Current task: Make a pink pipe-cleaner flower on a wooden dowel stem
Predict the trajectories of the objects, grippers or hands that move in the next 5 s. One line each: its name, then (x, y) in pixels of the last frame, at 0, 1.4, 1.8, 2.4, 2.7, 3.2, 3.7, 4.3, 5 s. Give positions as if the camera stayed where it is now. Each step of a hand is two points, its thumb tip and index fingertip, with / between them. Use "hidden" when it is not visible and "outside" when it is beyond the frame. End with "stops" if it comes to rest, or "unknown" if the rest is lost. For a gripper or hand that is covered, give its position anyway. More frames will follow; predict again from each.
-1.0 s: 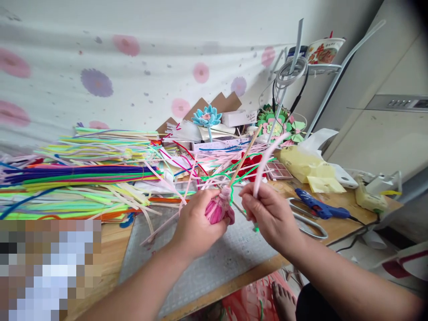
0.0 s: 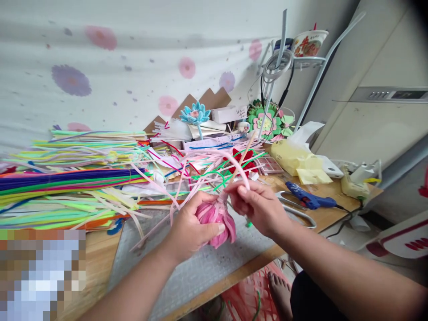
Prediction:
pink pipe-cleaner flower on wooden dowel: (217, 213) (216, 212) (217, 212) (215, 211) (209, 209) (210, 211) (210, 209) (210, 215) (211, 210)
long pale pink pipe cleaner: (229, 158) (225, 170) (222, 166) (212, 170) (216, 169) (221, 169) (335, 95) (315, 173) (328, 203)
left hand: (222, 225)/(217, 205) (223, 221)/(221, 200) (221, 223)/(214, 200) (221, 224)/(219, 205) (219, 219)/(215, 201) (220, 221)/(212, 197) (217, 221)/(208, 188) stops
right hand: (236, 190)/(227, 195) (222, 199)/(227, 204) (226, 200)/(227, 202) (225, 198)/(230, 206) (221, 199)/(222, 204) (213, 197)/(223, 202) (304, 148)/(294, 158) (241, 196)/(238, 192) (238, 185)/(238, 188)

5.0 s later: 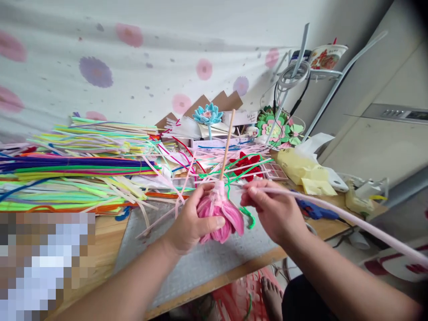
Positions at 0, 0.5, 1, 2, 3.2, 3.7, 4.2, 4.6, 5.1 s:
pink pipe-cleaner flower on wooden dowel: (219, 206) (225, 213) (216, 199) (220, 216) (214, 207) (221, 214) (225, 229) (219, 229) (223, 215)
long pale pink pipe cleaner: (334, 210) (206, 175) (188, 157) (175, 156) (182, 172) (185, 174) (246, 227) (238, 231) (233, 200)
blue hot glue gun: (314, 210) (314, 210) (308, 203) (285, 212) (328, 189) (311, 196) (317, 207) stops
left hand: (223, 219)/(216, 186) (221, 222)/(222, 196) (220, 207)/(213, 188) (220, 236)/(222, 193) (212, 216)/(212, 182) (216, 222)/(219, 186) (219, 253)/(238, 198) (210, 248)/(233, 195) (220, 235)/(223, 191)
right hand: (248, 185)/(245, 188) (228, 215)/(242, 227) (325, 215)/(308, 200) (273, 228)/(282, 233) (314, 193)/(318, 198) (312, 203)/(304, 192) (264, 208)/(252, 203) (245, 225)/(237, 227) (263, 212)/(242, 203)

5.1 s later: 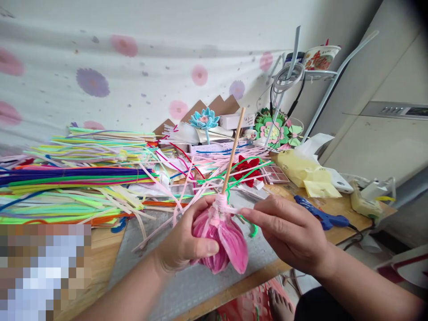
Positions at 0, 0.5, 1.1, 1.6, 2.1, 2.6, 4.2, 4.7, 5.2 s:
pink pipe-cleaner flower on wooden dowel: (221, 227) (221, 228) (224, 228) (224, 228) (224, 227) (224, 241) (224, 266) (229, 315) (240, 245)
long pale pink pipe cleaner: (231, 210) (226, 216) (233, 219) (235, 219) (233, 219) (233, 228) (233, 246) (240, 293) (252, 225)
left hand: (218, 250)/(221, 201) (222, 252)/(224, 205) (231, 253)/(227, 208) (232, 255)/(229, 209) (231, 254)/(227, 208) (219, 273)/(230, 217) unknown
right hand: (264, 222)/(240, 215) (256, 226)/(230, 218) (259, 230)/(238, 226) (246, 221)/(240, 222) (244, 220)/(241, 226) (245, 232)/(240, 235) (242, 256)/(228, 245) outside/(209, 286) (264, 236)/(247, 226)

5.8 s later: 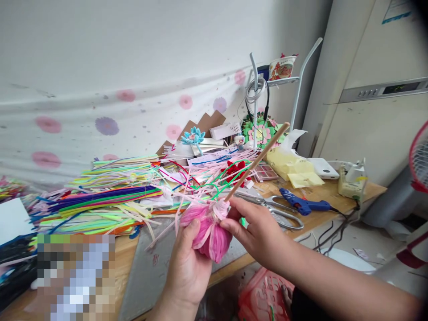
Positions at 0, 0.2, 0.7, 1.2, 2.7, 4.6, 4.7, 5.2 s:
pink pipe-cleaner flower on wooden dowel: (211, 223) (212, 228) (211, 229) (215, 244) hidden (166, 262) (166, 261) (173, 269)
long pale pink pipe cleaner: (218, 217) (225, 223) (225, 225) (226, 232) (227, 264) (180, 260) stops
left hand: (200, 214)/(200, 203) (201, 220)/(203, 208) (201, 226)/(195, 208) (199, 231)/(203, 221) unknown
right hand: (222, 221)/(222, 219) (231, 230)/(228, 216) (239, 231)/(238, 239) (229, 234)/(227, 225) (235, 240)/(240, 234) (199, 283)/(182, 291) (201, 285)/(183, 288) (207, 302)/(177, 285)

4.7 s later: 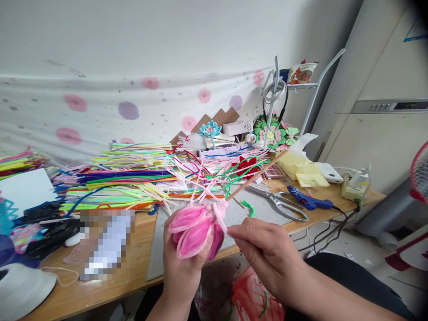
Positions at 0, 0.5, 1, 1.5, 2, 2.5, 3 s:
pink pipe-cleaner flower on wooden dowel: (203, 224) (209, 230) (204, 243) (198, 237) (202, 229) (222, 236) (233, 250)
long pale pink pipe cleaner: (221, 220) (221, 220) (219, 238) (220, 234) (218, 226) (228, 227) (238, 236)
left hand: (208, 230)/(189, 211) (211, 237)/(195, 220) (201, 246)/(193, 254) (202, 235)/(181, 239) (206, 238)/(188, 216) (207, 238)/(217, 222) (239, 246)/(257, 263)
right hand: (238, 239)/(223, 240) (245, 250)/(220, 237) (242, 276)/(220, 249) (254, 272)/(228, 247) (246, 246)/(228, 235) (248, 228)/(237, 228) (249, 227)/(237, 226)

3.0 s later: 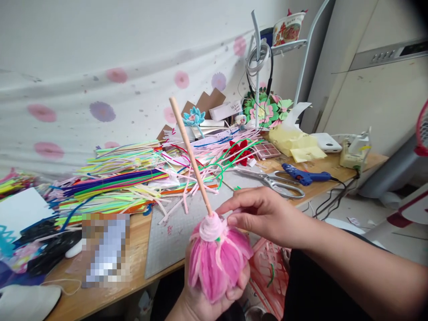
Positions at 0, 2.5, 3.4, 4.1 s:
pink pipe-cleaner flower on wooden dowel: (216, 245) (240, 235) (231, 221) (228, 224)
long pale pink pipe cleaner: (215, 233) (240, 222) (232, 212) (230, 219)
left hand: (222, 240)/(241, 256) (215, 216)/(240, 224) (224, 216)/(221, 203) (219, 219)/(222, 205)
right hand: (226, 222)/(216, 221) (247, 223)/(238, 220) (242, 210)/(243, 218) (240, 216)/(232, 209)

